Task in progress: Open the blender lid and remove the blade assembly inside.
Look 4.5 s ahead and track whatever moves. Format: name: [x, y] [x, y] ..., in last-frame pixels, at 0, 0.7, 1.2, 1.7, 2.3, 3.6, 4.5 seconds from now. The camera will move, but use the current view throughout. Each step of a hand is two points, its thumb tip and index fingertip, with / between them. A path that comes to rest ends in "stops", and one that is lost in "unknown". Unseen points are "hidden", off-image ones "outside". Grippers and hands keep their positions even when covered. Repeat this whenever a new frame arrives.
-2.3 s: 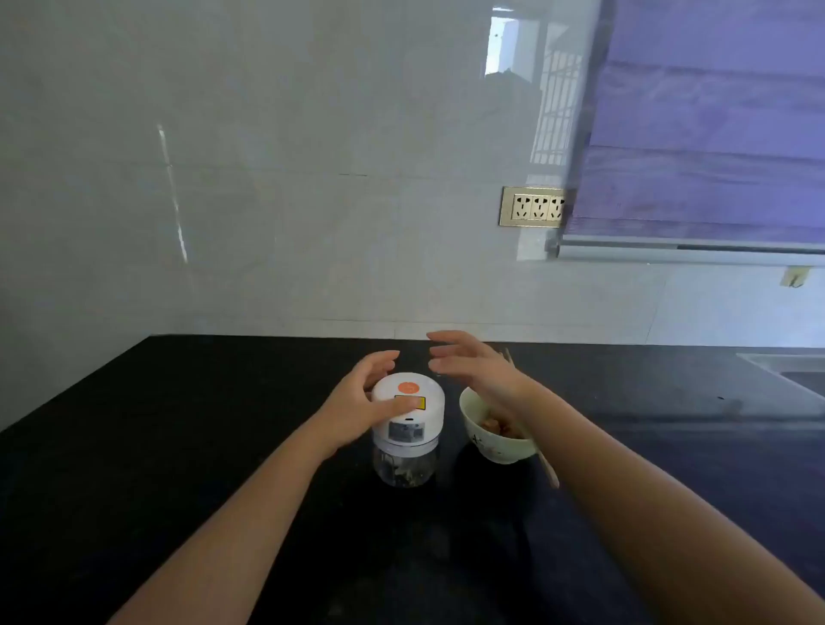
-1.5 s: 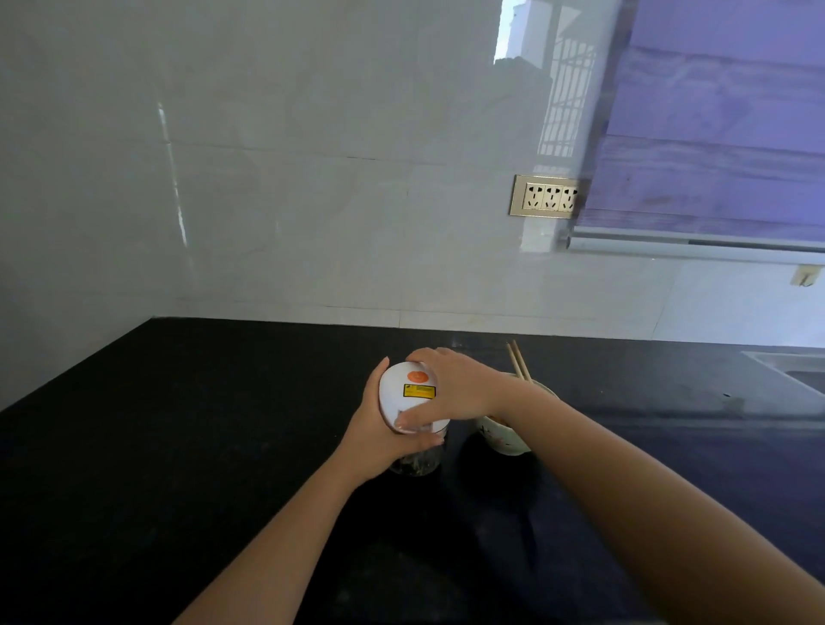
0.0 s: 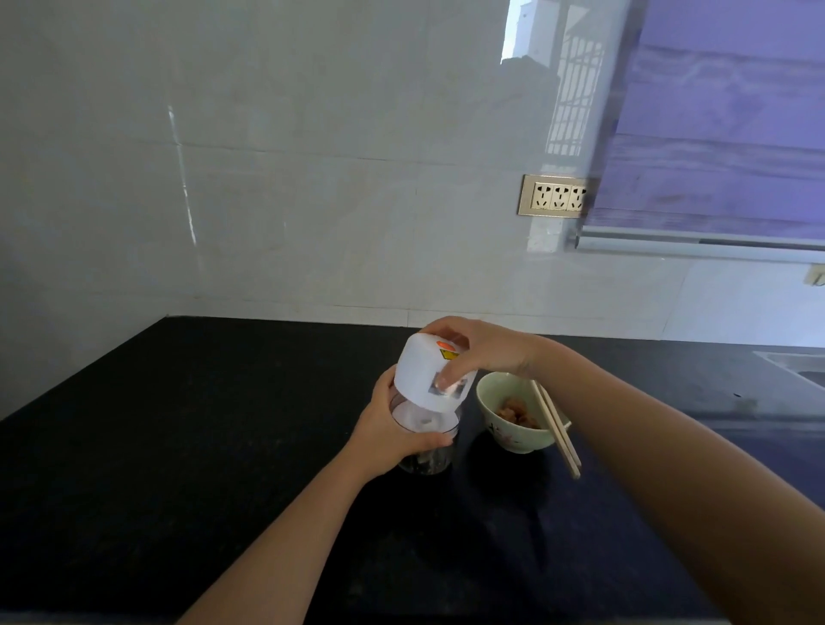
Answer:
white blender motor lid: [434, 371] [423, 338] [353, 378] [338, 415] stops
white inner cover disc: [424, 414] [424, 414] [424, 414] [422, 419] [421, 384] [335, 393] [335, 393]
left hand: [451, 436]/[411, 365] [432, 370]/[396, 300] [369, 384]/[345, 327] [362, 416]/[339, 367] [392, 387]/[376, 334] [355, 406]/[322, 360] [446, 438]/[419, 359]
right hand: [432, 383]/[418, 340] [440, 307]/[410, 320] [424, 396]/[426, 396] [418, 420]/[423, 417] [416, 381]/[423, 382] [405, 374]/[418, 379] [518, 376]/[510, 375]

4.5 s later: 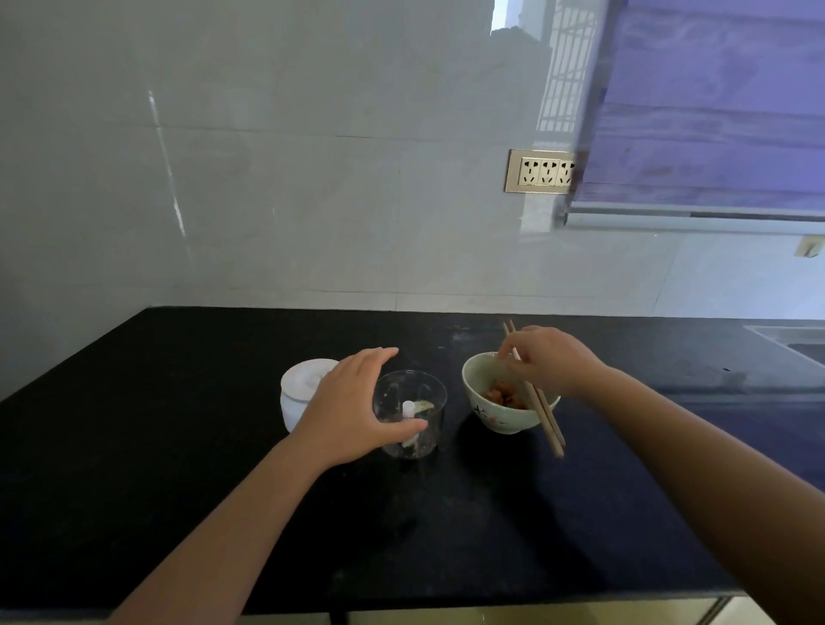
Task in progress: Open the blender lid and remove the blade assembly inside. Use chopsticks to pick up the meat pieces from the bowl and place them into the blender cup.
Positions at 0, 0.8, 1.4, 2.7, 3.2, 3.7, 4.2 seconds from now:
pair of wooden chopsticks: [532, 387] [526, 371] [537, 289] [567, 307] [542, 329] [576, 311] [559, 304]
meat piece: hidden hidden hidden hidden hidden [487, 389] [448, 359]
left hand: [428, 421]/[400, 342] [445, 417]/[393, 346] [445, 418]/[407, 355] [445, 418]/[409, 361] [446, 419]/[401, 353] [443, 425]/[398, 349] [444, 429]/[394, 351]
right hand: [503, 357]/[496, 355] [523, 369]/[508, 359] [514, 304]/[522, 320] [515, 332]/[508, 345] [494, 355]/[495, 370] [539, 309]/[527, 342] [537, 292]/[518, 317]

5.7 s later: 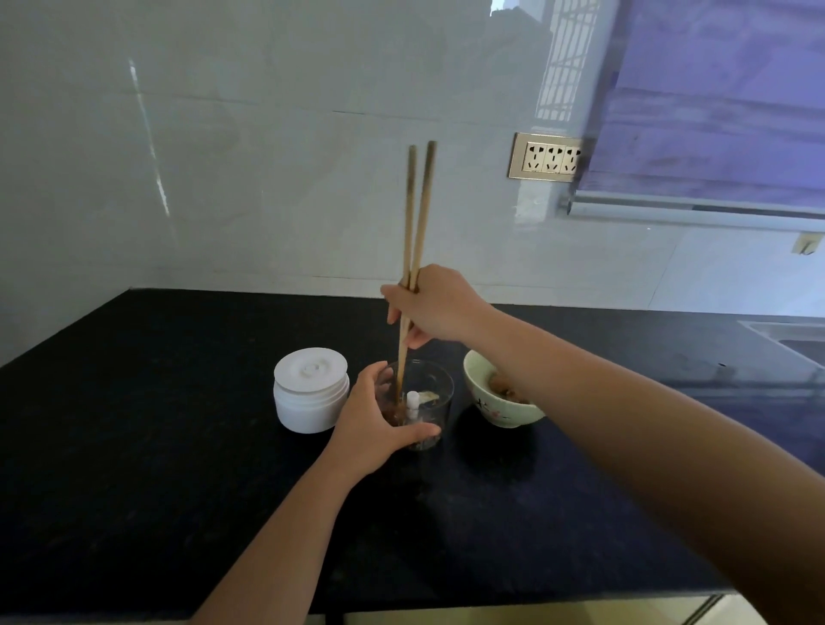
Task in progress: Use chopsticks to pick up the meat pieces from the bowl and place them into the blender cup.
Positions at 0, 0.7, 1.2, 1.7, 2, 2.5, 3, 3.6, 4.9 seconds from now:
pair of wooden chopsticks: [411, 276] [607, 302] [594, 336] [617, 332] [624, 347] [544, 335] [493, 281] [448, 261] [496, 279]
meat piece: [498, 383] [498, 383] [502, 383] [497, 381] [495, 356] [421, 377] [418, 395] [414, 416] [432, 415]
right hand: [385, 282]/[390, 317] [569, 288]/[543, 318] [558, 323]/[541, 356] [589, 322]/[561, 350] [602, 337]/[580, 347] [526, 321]/[506, 342] [467, 281]/[457, 317] [429, 261]/[426, 298] [461, 279]/[457, 321]

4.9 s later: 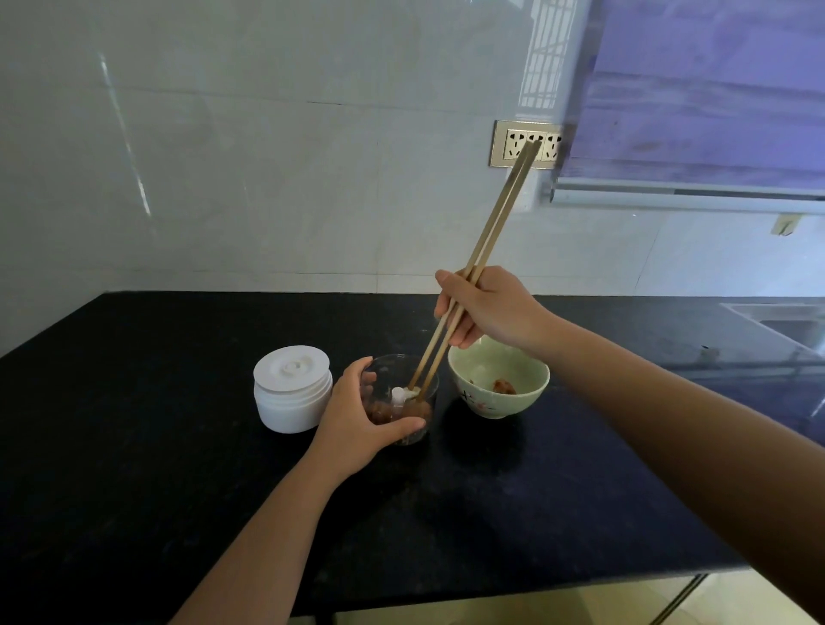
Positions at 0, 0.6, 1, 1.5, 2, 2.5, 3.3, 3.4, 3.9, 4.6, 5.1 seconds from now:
pair of wooden chopsticks: [474, 269] [479, 285] [513, 257] [546, 272] [544, 294] [577, 254] [437, 261] [424, 264] [437, 246] [500, 346] [507, 368]
small meat piece: [503, 387] [503, 387] [503, 387] [503, 387] [505, 386] [462, 341] [386, 378] [386, 380] [382, 390] stops
right hand: [439, 270]/[437, 314] [433, 295]/[430, 330] [460, 262]/[452, 302] [503, 281]/[506, 317] [505, 301]/[509, 339] [519, 256]/[502, 294] [405, 267]/[403, 308] [396, 272]/[397, 313] [407, 247]/[408, 290] [467, 327]/[474, 331] [494, 352]/[473, 341]

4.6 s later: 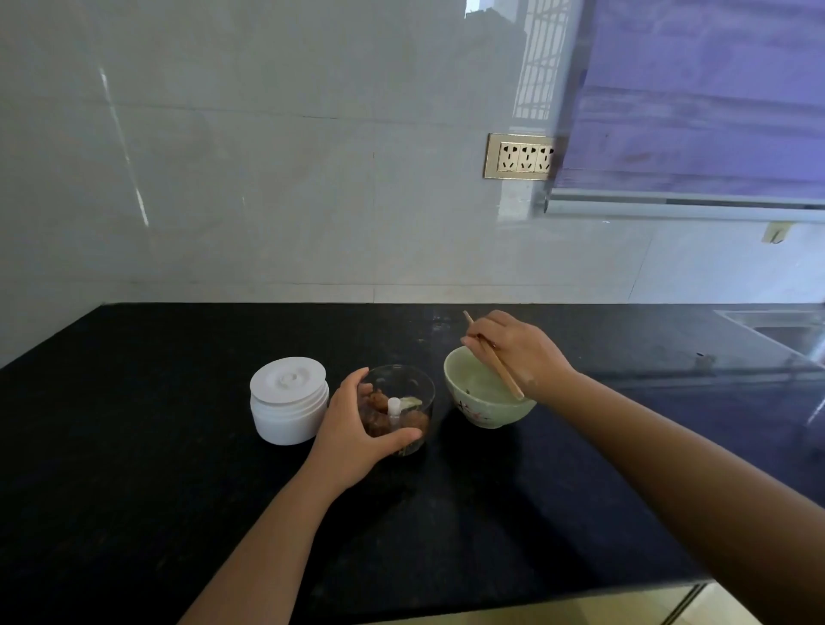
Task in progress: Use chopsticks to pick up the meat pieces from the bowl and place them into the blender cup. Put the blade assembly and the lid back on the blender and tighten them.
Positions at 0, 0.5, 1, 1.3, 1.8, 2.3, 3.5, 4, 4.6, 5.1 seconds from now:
white inner cover disc: [287, 380] [287, 380] [287, 380] [287, 380] [287, 380] [291, 380] [404, 387] [396, 398] stops
pair of wooden chopsticks: [494, 357] [502, 379] stops
left hand: [418, 433]/[369, 362] [419, 432]/[369, 362] [412, 407]/[356, 343] [371, 386]/[353, 335] [319, 391]/[279, 341] [318, 390]/[276, 337] [427, 406]/[392, 344] [399, 396]/[373, 340] [327, 390]/[294, 345] [323, 401]/[283, 342]
right hand: [463, 338]/[469, 341] [490, 362]/[469, 351] [506, 373]/[469, 333] [481, 328]/[454, 315] [439, 367]/[429, 335] [487, 364]/[459, 345] [428, 361]/[419, 348] [405, 380]/[396, 373] [386, 397]/[384, 395] [382, 365]/[375, 367]

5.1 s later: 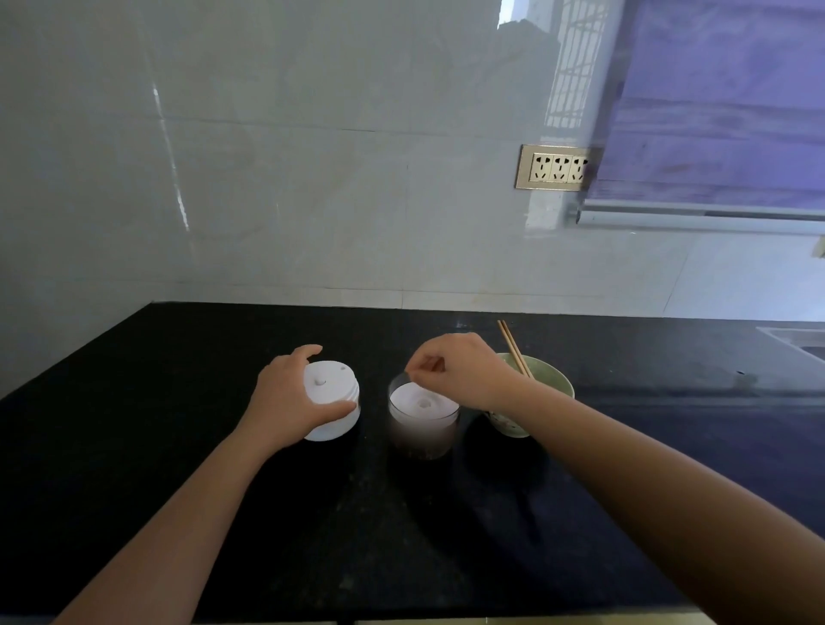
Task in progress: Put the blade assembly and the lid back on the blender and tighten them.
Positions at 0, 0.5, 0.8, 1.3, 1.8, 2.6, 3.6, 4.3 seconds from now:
white blender motor lid: [326, 401] [384, 347] [402, 344] [429, 371] [422, 381] [421, 379] [422, 384] [425, 386]
left hand: [355, 402]/[318, 343] [373, 319]/[355, 316] [383, 324]/[398, 318] [444, 433]/[415, 367] stops
right hand: [413, 369]/[405, 371] [370, 373]/[393, 302] [392, 353]/[417, 305] [404, 368]/[414, 317] [395, 388]/[403, 333] [403, 380]/[407, 351] [376, 367]/[422, 356] [374, 342]/[435, 364]

